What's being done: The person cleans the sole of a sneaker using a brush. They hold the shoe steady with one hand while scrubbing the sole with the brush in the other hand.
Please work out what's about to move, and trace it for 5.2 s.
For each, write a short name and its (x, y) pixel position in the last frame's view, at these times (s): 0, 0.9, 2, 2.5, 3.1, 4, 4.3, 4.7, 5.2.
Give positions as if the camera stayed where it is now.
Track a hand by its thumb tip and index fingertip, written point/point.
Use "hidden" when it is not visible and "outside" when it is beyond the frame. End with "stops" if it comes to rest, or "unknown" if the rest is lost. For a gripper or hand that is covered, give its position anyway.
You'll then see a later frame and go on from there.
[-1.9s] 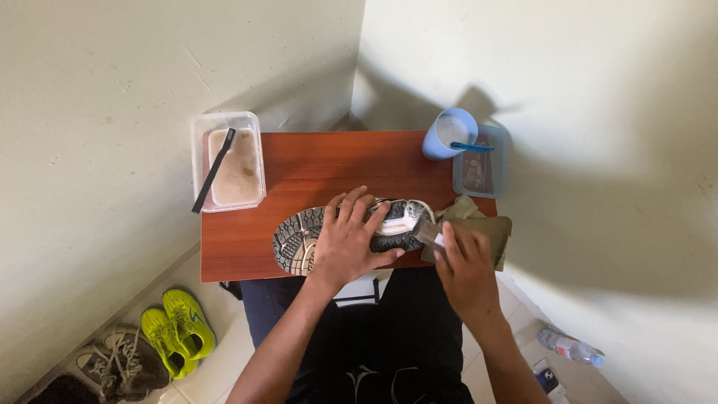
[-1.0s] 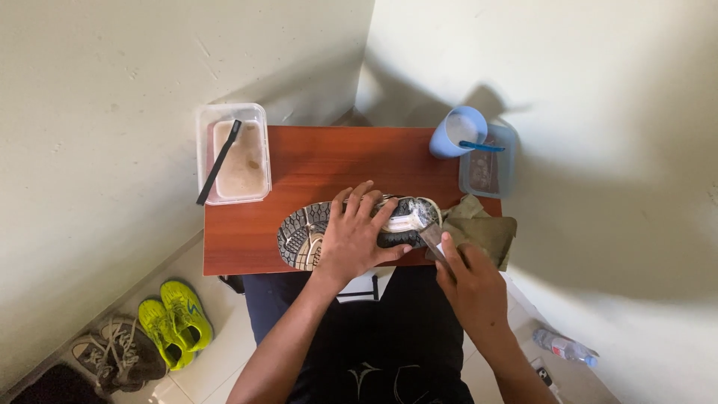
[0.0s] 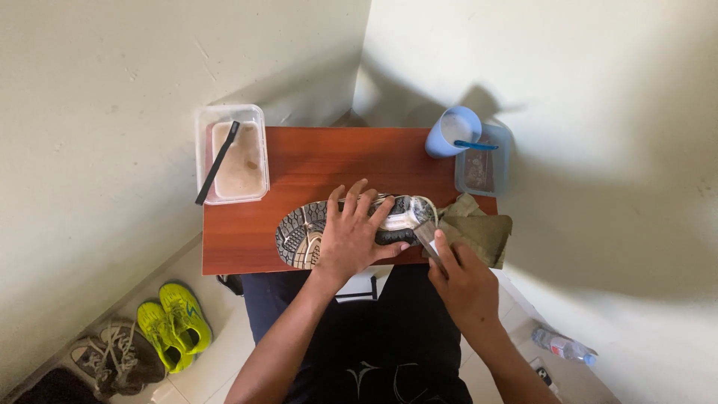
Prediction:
brown wooden scrub brush: (432, 244) (422, 236) (429, 228) (420, 217) (433, 241) (421, 232) (434, 247) (419, 218) (418, 218)
right hand: (435, 262)/(438, 235) (424, 254)/(429, 226) (429, 245)/(435, 215) (418, 235)/(424, 205) (432, 256)/(438, 229) (423, 248)/(426, 220) (438, 265)/(440, 235) (420, 235)/(425, 206) (420, 235)/(426, 206)

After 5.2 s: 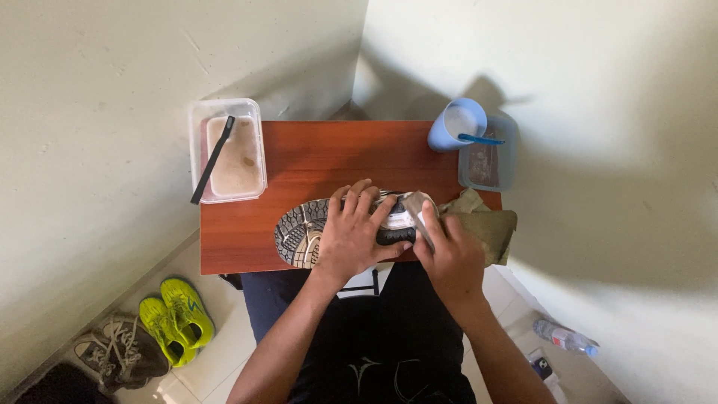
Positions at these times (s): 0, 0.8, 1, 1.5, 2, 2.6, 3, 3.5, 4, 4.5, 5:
brown wooden scrub brush: (421, 217) (439, 202) (449, 204) (448, 234) (437, 218) (447, 203) (432, 241) (436, 203) (447, 240) (441, 218) (436, 208)
right hand: (422, 234)/(428, 204) (435, 216)/(448, 187) (440, 217)/(457, 184) (440, 246)/(456, 216) (431, 230)/(447, 200) (440, 215)/(456, 188) (428, 256)/(440, 226) (430, 218)/(446, 186) (438, 252)/(457, 222) (434, 229)/(450, 201) (429, 222)/(445, 192)

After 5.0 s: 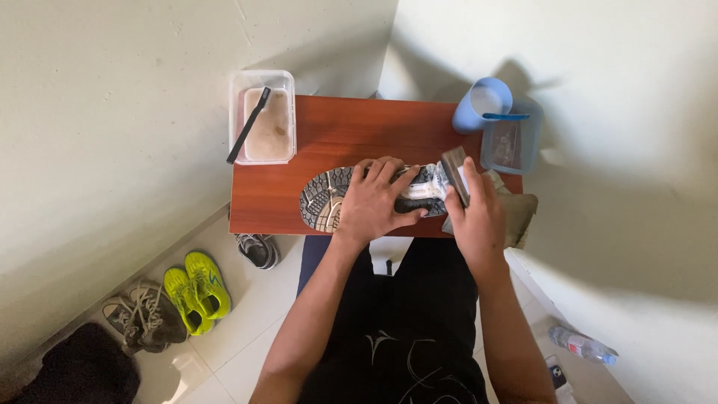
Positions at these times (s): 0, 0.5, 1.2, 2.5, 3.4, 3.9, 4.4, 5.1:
brown wooden scrub brush: (458, 175) (463, 213) (465, 214) (448, 200) (443, 190) (446, 194) (442, 187) (458, 160)
right hand: (450, 188)/(467, 160) (455, 225)/(474, 197) (460, 224)/(473, 197) (447, 213)/(454, 187) (442, 207)/(448, 179) (445, 208)/(452, 179) (440, 203)/(448, 173) (453, 170)/(467, 144)

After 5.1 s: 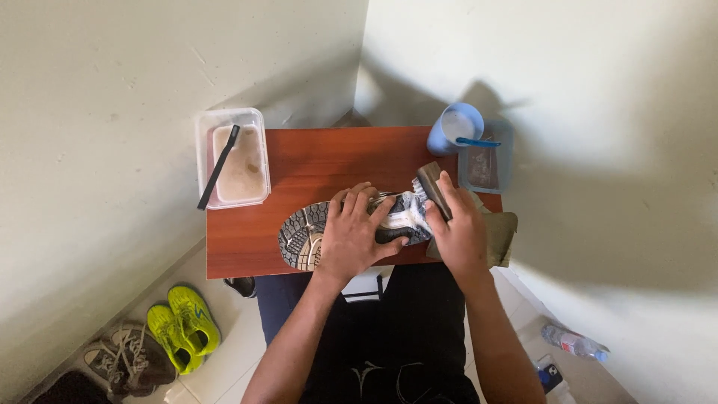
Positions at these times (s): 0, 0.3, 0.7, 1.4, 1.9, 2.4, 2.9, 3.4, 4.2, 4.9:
brown wooden scrub brush: (434, 191) (451, 234) (451, 227) (447, 229) (443, 221) (430, 194) (443, 237) (443, 205) (439, 191) (448, 234)
right hand: (430, 202)/(441, 174) (444, 245)/(461, 216) (460, 231)/(458, 232) (441, 241)/(458, 223) (437, 237)/(455, 213) (428, 207)/(439, 185) (438, 251)/(455, 230) (439, 219)/(449, 188) (442, 204)/(450, 174) (442, 247)/(450, 216)

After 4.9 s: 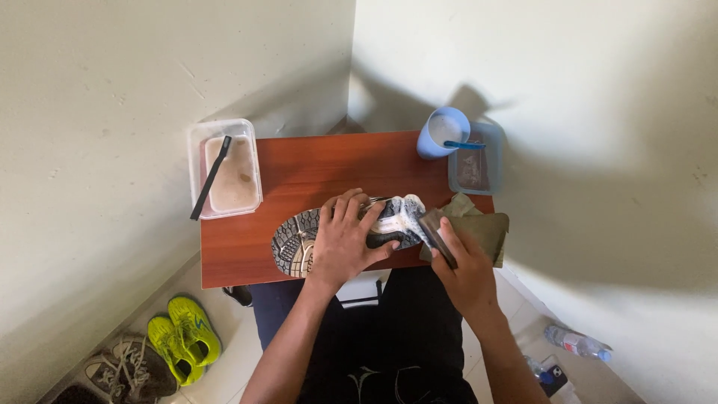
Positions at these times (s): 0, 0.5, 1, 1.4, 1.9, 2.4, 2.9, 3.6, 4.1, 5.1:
brown wooden scrub brush: (439, 236) (421, 207) (413, 224) (417, 197) (446, 232) (421, 208) (435, 202) (437, 227) (427, 203) (405, 216)
right hand: (433, 249)/(440, 218) (422, 223)/(423, 191) (416, 240)/(413, 213) (416, 213)/(422, 181) (443, 242)/(453, 212) (420, 224)/(424, 192) (443, 199)/(436, 190) (438, 241)/(438, 208) (428, 216)/(431, 185) (408, 235)/(406, 207)

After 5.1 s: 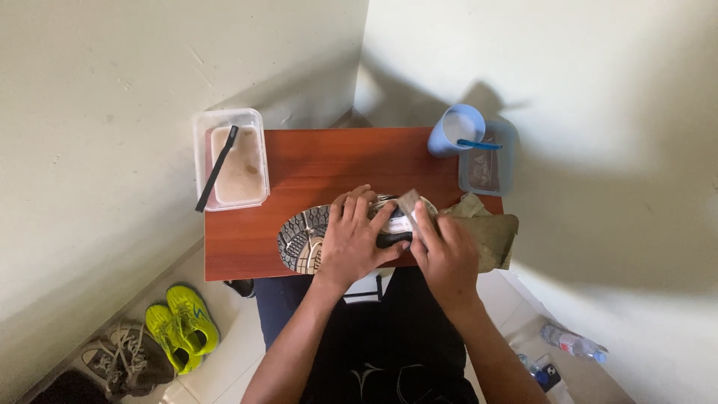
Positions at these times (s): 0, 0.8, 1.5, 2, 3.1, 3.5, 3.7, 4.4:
brown wooden scrub brush: (415, 215) (419, 219) (439, 249) (423, 201) (423, 199) (434, 245) (439, 250) (418, 213)
right hand: (417, 234)/(417, 206) (421, 233)/(423, 205) (439, 265)/(445, 237) (423, 217)/(428, 187) (420, 216)/(429, 184) (440, 259)/(434, 236) (443, 266)/(442, 238) (418, 230)/(422, 199)

